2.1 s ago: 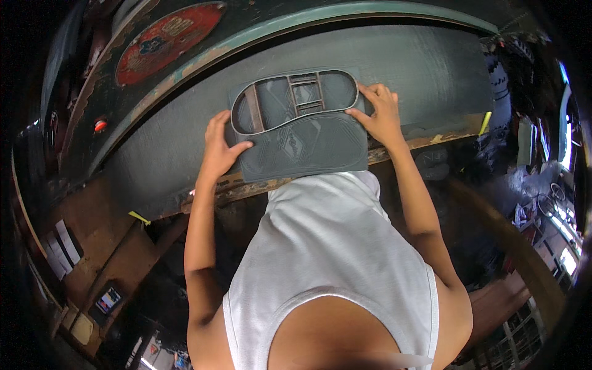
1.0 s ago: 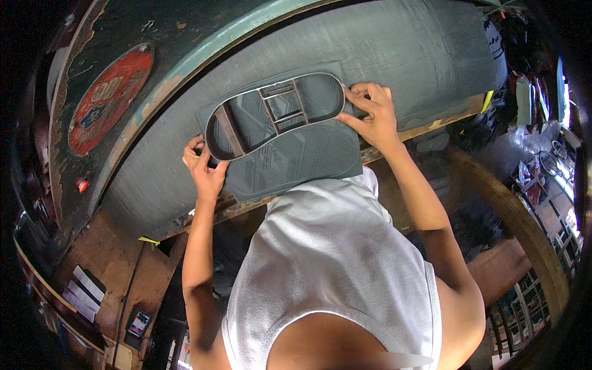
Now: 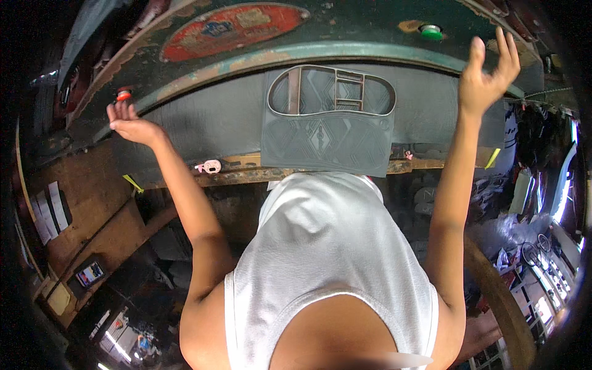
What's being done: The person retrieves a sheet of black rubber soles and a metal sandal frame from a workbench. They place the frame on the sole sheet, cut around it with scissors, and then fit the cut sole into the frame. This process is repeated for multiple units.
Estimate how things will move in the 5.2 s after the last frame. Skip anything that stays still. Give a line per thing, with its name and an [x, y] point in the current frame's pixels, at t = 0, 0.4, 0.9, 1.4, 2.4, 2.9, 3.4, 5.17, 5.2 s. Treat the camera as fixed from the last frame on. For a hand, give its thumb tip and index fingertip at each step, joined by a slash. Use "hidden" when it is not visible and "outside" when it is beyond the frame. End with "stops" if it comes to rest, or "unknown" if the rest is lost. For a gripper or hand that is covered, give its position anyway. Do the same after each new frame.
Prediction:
black rubber sole: hidden hidden hidden hidden hidden hidden hidden [321, 103] [309, 107]
left hand: [112, 124]/[113, 103] [106, 138]/[96, 139] [117, 153]/[100, 156] [118, 153]/[99, 145] [201, 167]/[195, 163] [218, 163]/[217, 160] [213, 151]/[210, 145] [294, 133]/[288, 112] [302, 136]/[290, 110]
right hand: [470, 39]/[490, 30] [464, 65]/[510, 69] [462, 100]/[502, 100] [455, 95]/[485, 82] [391, 166]/[405, 150] [374, 160]/[396, 145] [370, 154]/[391, 129] [334, 102]/[322, 103] [328, 112]/[320, 106]

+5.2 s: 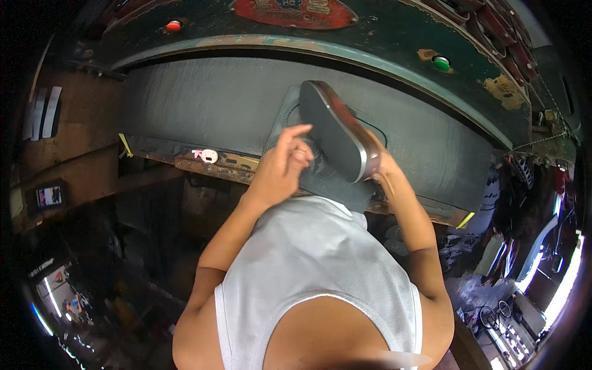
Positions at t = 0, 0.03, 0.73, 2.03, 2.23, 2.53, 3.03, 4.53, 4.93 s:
metal sandal-shaped cutting frame: [344, 129] [340, 132] [446, 172] [430, 170] stops
black rubber sole sheet: [319, 166] [319, 166] [319, 166] [319, 166] [319, 166] [332, 144] [358, 146] [298, 158] [298, 159]
black rubber sole: [328, 131] [319, 132] [226, 112] [267, 147] [229, 112] [225, 107] stops
left hand: [303, 149]/[303, 130] [309, 154]/[305, 129] [197, 136]/[202, 127] [226, 155]/[235, 143] [190, 121]/[201, 114] [124, 28]/[129, 22] outside [306, 158]/[309, 157] [306, 158]/[310, 157]
right hand: [343, 134]/[331, 132] [335, 141]/[328, 134] [437, 180]/[446, 174] [332, 149]/[319, 144] [304, 172]/[319, 143] [334, 179]/[354, 149] [341, 189]/[353, 187] [327, 138]/[339, 128] [328, 139]/[343, 130]

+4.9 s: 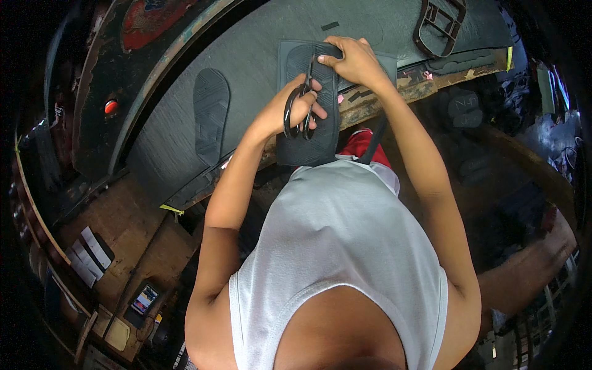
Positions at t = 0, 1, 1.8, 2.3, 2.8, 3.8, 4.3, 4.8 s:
metal sandal-shaped cutting frame: [439, 25] [439, 25] [439, 25] [439, 25] [439, 25] [439, 25] [439, 25] [443, 1]
black rubber sole sheet: [313, 100] [303, 92] [285, 102] [289, 99] [290, 99] [306, 68] [310, 60] [313, 54]
black-handled scissors: [304, 94] [226, 134] [278, 112] [312, 90] [312, 93] [197, 133] [170, 136] [169, 141]
left hand: [314, 92]/[318, 88] [233, 122]/[246, 105] [291, 112]/[297, 113] [324, 92]/[328, 89] [324, 94]/[329, 92] [212, 124]/[200, 123] [176, 143]/[164, 140] [296, 111]/[263, 87]
right hand: [321, 60]/[328, 42] [323, 36]/[335, 22] [333, 54]/[340, 30] [326, 60]/[327, 40] [327, 57]/[330, 41] [371, 38]/[369, 16] [270, 124]/[255, 104] [412, 10]/[442, 18]

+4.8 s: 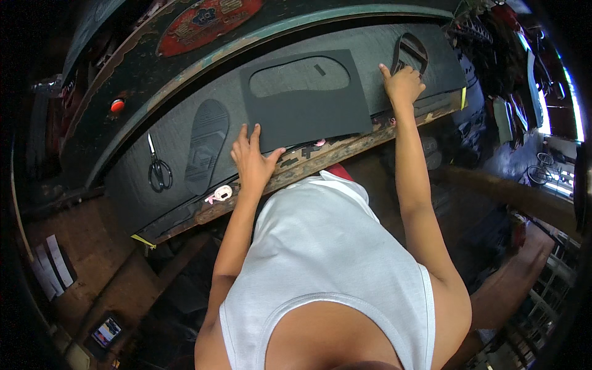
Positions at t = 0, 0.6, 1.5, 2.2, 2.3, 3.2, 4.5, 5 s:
metal sandal-shaped cutting frame: [410, 57] [391, 69] [317, 106] [319, 106] [319, 106] [317, 112] [325, 99] [328, 98]
left hand: [283, 151]/[257, 126] [231, 146]/[209, 135] [264, 146]/[257, 138] [265, 145]/[259, 137] [264, 145]/[260, 136] [275, 146]/[262, 140] [268, 152]/[256, 128] [267, 148]/[263, 135]
right hand: [384, 67]/[408, 72] [402, 97]/[409, 85] [350, 130]/[369, 97] [349, 132]/[367, 100] [350, 132]/[367, 100] [357, 129]/[374, 98] [349, 133]/[368, 100] [348, 131]/[366, 100]

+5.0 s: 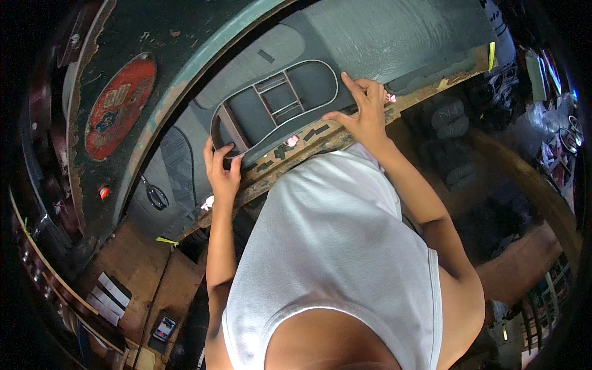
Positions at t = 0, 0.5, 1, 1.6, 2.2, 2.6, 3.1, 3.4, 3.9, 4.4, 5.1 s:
black rubber sole sheet: [264, 88] [277, 94] [277, 94] [277, 94] [277, 94] [277, 94] [277, 94] [277, 94] [277, 94] [277, 94] [263, 84]
left hand: [239, 155]/[229, 145] [118, 241]/[109, 232] [133, 249]/[128, 250] [138, 243]/[132, 248] [139, 239]/[133, 244] [211, 215]/[209, 211] [243, 190]/[231, 184] [233, 184]/[229, 180] [227, 174]/[221, 171] [232, 184]/[226, 182] [213, 140]/[221, 142]
right hand: [325, 120]/[343, 75] [389, 6]/outside [398, 24]/outside [386, 61]/[431, 18] [378, 42]/[420, 6] [332, 160]/[328, 138] [323, 143]/[325, 121] [321, 139]/[322, 114] [313, 130]/[315, 101] [321, 147]/[322, 122] [283, 132]/[282, 122]

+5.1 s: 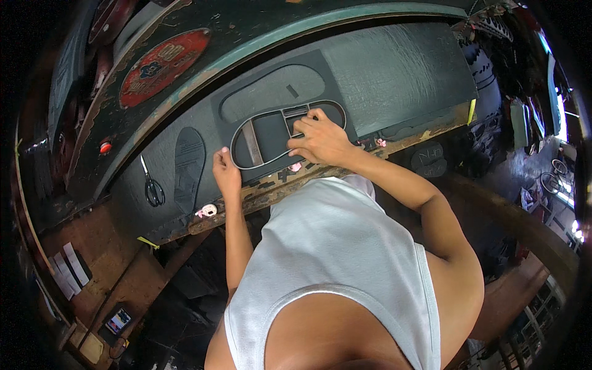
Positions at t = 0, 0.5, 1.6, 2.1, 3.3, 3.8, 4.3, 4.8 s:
metal sandal-shaped cutting frame: [282, 132] hidden [354, 121] [389, 89] [386, 99] stops
black rubber sole sheet: [280, 111] [257, 129] [257, 129] [257, 129] [264, 125] [273, 119] [272, 109] [280, 121]
black rubber sole: [189, 168] [189, 168] [189, 168] [189, 168] [189, 163] [207, 141] [288, 137] hidden
black rubber sole: [273, 137] [356, 85] [279, 139] [275, 127] [283, 130] [283, 130] [309, 132] hidden
left hand: [225, 148]/[230, 153] [218, 162]/[207, 157] [254, 177]/[247, 161] [256, 165]/[253, 154] [199, 193]/[173, 182] [230, 178]/[201, 173] [272, 182]/[243, 150] unknown
right hand: [294, 155]/[295, 146] [392, 79]/[351, 70] [334, 144]/[345, 108] [382, 112]/[384, 84] [340, 151]/[341, 145] [332, 156]/[340, 151] [323, 149]/[337, 130] [330, 158]/[332, 137]

